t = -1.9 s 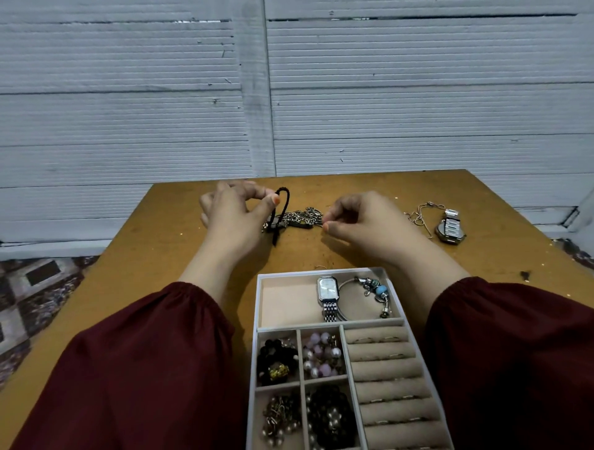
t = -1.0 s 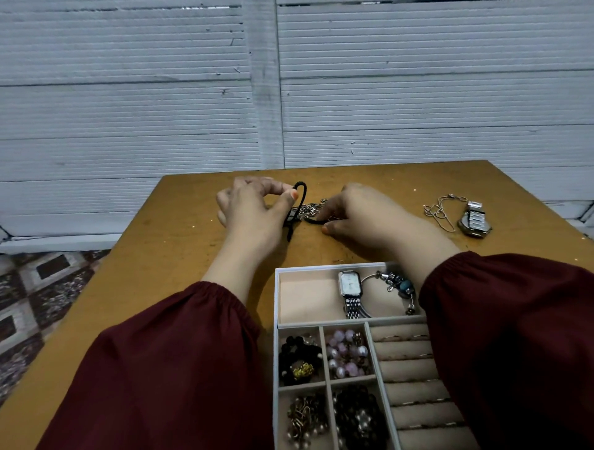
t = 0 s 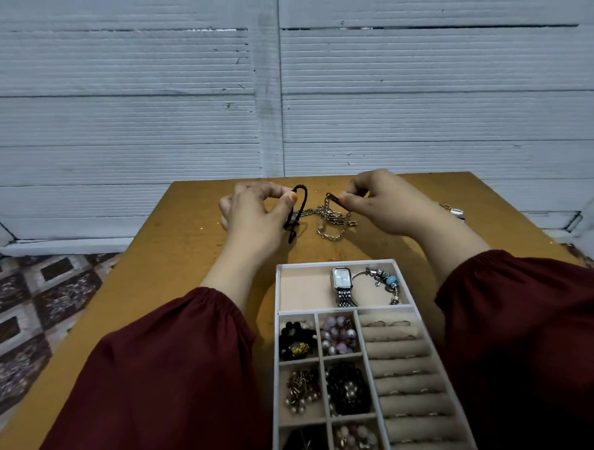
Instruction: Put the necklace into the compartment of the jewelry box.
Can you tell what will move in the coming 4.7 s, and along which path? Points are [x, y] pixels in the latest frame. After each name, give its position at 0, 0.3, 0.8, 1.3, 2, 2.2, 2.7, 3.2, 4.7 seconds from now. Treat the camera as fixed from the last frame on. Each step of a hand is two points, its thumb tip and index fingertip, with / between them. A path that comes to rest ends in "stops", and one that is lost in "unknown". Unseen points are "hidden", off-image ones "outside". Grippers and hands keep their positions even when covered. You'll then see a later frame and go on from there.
black cord bracelet: [297, 210] [303, 201] [339, 246] [309, 319] [296, 362] [299, 365] [295, 375] [301, 381] [314, 389]
metal chain with black plate: [334, 213] [362, 193] [466, 214] [438, 310] [426, 318] [431, 323] [423, 319] [416, 317] [397, 344]
left hand: [292, 187]/[293, 191] [303, 169]/[296, 176] [333, 206]/[331, 215] [301, 288]/[305, 294] [295, 333]/[294, 320] [305, 344]/[299, 324] [290, 353]/[289, 366] [294, 365]/[284, 365] [320, 371]/[310, 374]
right hand: [338, 196]/[342, 206] [370, 163]/[372, 177] [481, 157]/[469, 186] [447, 237]/[443, 265] [431, 252]/[427, 279] [434, 252]/[429, 278] [428, 252]/[425, 275] [427, 254]/[416, 270] [398, 269]/[406, 302]

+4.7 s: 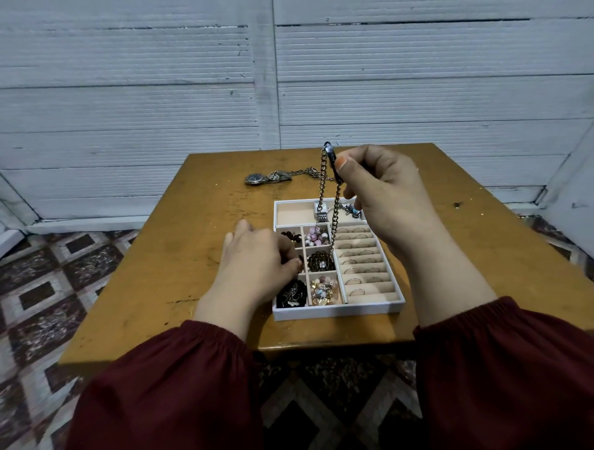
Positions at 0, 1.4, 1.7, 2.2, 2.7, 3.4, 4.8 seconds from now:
metal chain with black plate: [329, 184] [324, 196] [319, 207] [318, 233] [317, 248] [316, 259] [320, 260]
left hand: [302, 250]/[296, 254] [267, 244]/[257, 220] [267, 244]/[257, 221] [265, 245]/[256, 222] [266, 245]/[257, 222] [266, 244]/[257, 222] [264, 220]/[258, 210]
right hand: [335, 158]/[335, 167] [329, 174]/[326, 179] [326, 185]/[324, 193] [321, 213]/[324, 225] [323, 234]/[327, 244] [320, 249]/[327, 257] [334, 214]/[333, 220]

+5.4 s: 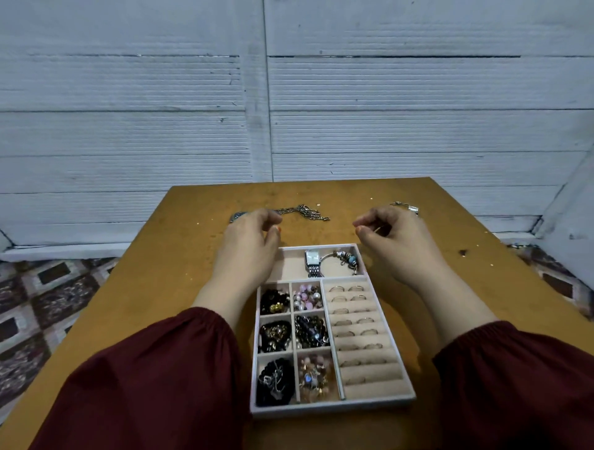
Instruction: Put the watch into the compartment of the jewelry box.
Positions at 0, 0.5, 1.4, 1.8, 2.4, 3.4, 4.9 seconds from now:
silver watch with round dark dial: [238, 216] [238, 216] [238, 216] [238, 216] [254, 215] [253, 215] [302, 247]
small thin ring: hidden hidden hidden hidden [312, 220] [318, 222] [389, 271]
left hand: [276, 223]/[282, 217] [300, 252]/[299, 252] [298, 250]/[300, 250] [297, 251]/[299, 251] [258, 212]/[262, 207] [255, 218]/[251, 210] [307, 232]/[300, 249]
right hand: [359, 227]/[354, 229] [336, 222]/[331, 220] [307, 236]/[305, 234] [310, 242]/[310, 237] [314, 224]/[316, 217] [318, 222]/[320, 216] [393, 273]/[400, 267]

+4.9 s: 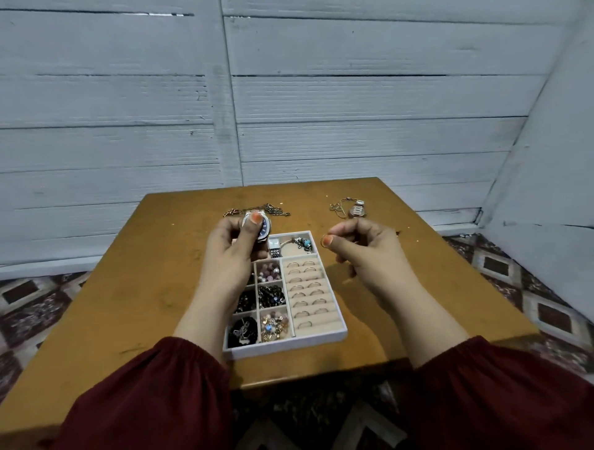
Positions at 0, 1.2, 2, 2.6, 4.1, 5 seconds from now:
silver watch with round dark dial: [258, 226] [254, 252] [255, 246] [245, 216] [256, 225] [261, 233]
small thin ring: [324, 240] [320, 321] stops
left hand: [258, 212]/[256, 228] [255, 235]/[252, 246] [257, 230]/[253, 242] [243, 202]/[242, 219] [250, 212]/[251, 223] [256, 226]/[255, 228]
right hand: [325, 240]/[329, 235] [325, 316]/[315, 316] [338, 257]/[330, 237] [319, 247]/[316, 229] stops

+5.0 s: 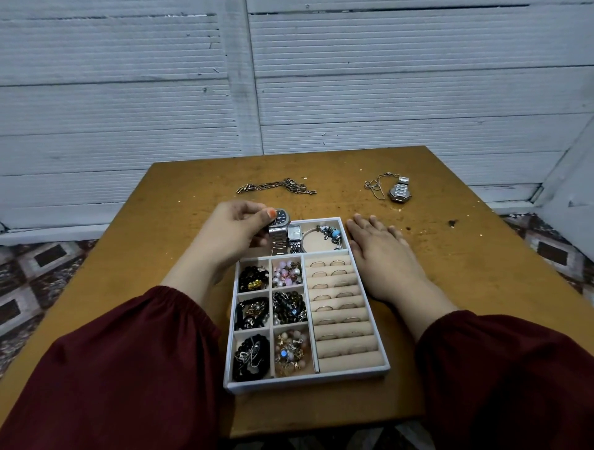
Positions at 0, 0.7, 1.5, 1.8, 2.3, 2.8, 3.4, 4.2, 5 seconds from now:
silver watch with round dark dial: [278, 224] [271, 214] [276, 229] [280, 234] [274, 232] [276, 234] [272, 235] [271, 222] [276, 236]
left hand: [273, 212]/[272, 214] [265, 211]/[262, 197] [270, 224]/[270, 217] [273, 225]/[273, 224] [266, 232]/[267, 223] [270, 235]/[273, 225] [273, 241]/[265, 223] [266, 225]/[268, 206] [270, 234]/[276, 225]

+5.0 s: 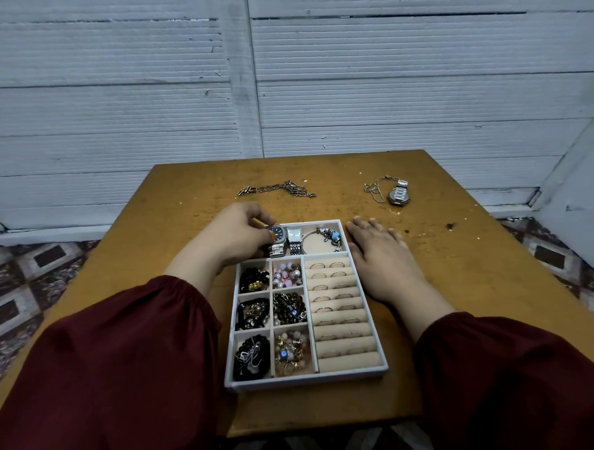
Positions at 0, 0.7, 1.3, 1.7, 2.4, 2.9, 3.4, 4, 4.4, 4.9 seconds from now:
left hand: [270, 236]/[276, 227] [282, 247]/[277, 225] [276, 254]/[276, 222] [274, 255]/[279, 227] [274, 244]/[273, 235] [270, 238]/[270, 226] [263, 224]/[267, 221] [283, 182]/[295, 178] [331, 167]/[343, 165] [357, 180]/[364, 179]
right hand: [348, 239]/[347, 217] [349, 239]/[347, 217] [349, 240]/[346, 217] [349, 239]/[347, 217] [349, 239]/[346, 217] [349, 239]/[347, 216] [349, 239]/[346, 216] [368, 234]/[358, 227] [395, 205]/[385, 199] [386, 201]/[402, 182]

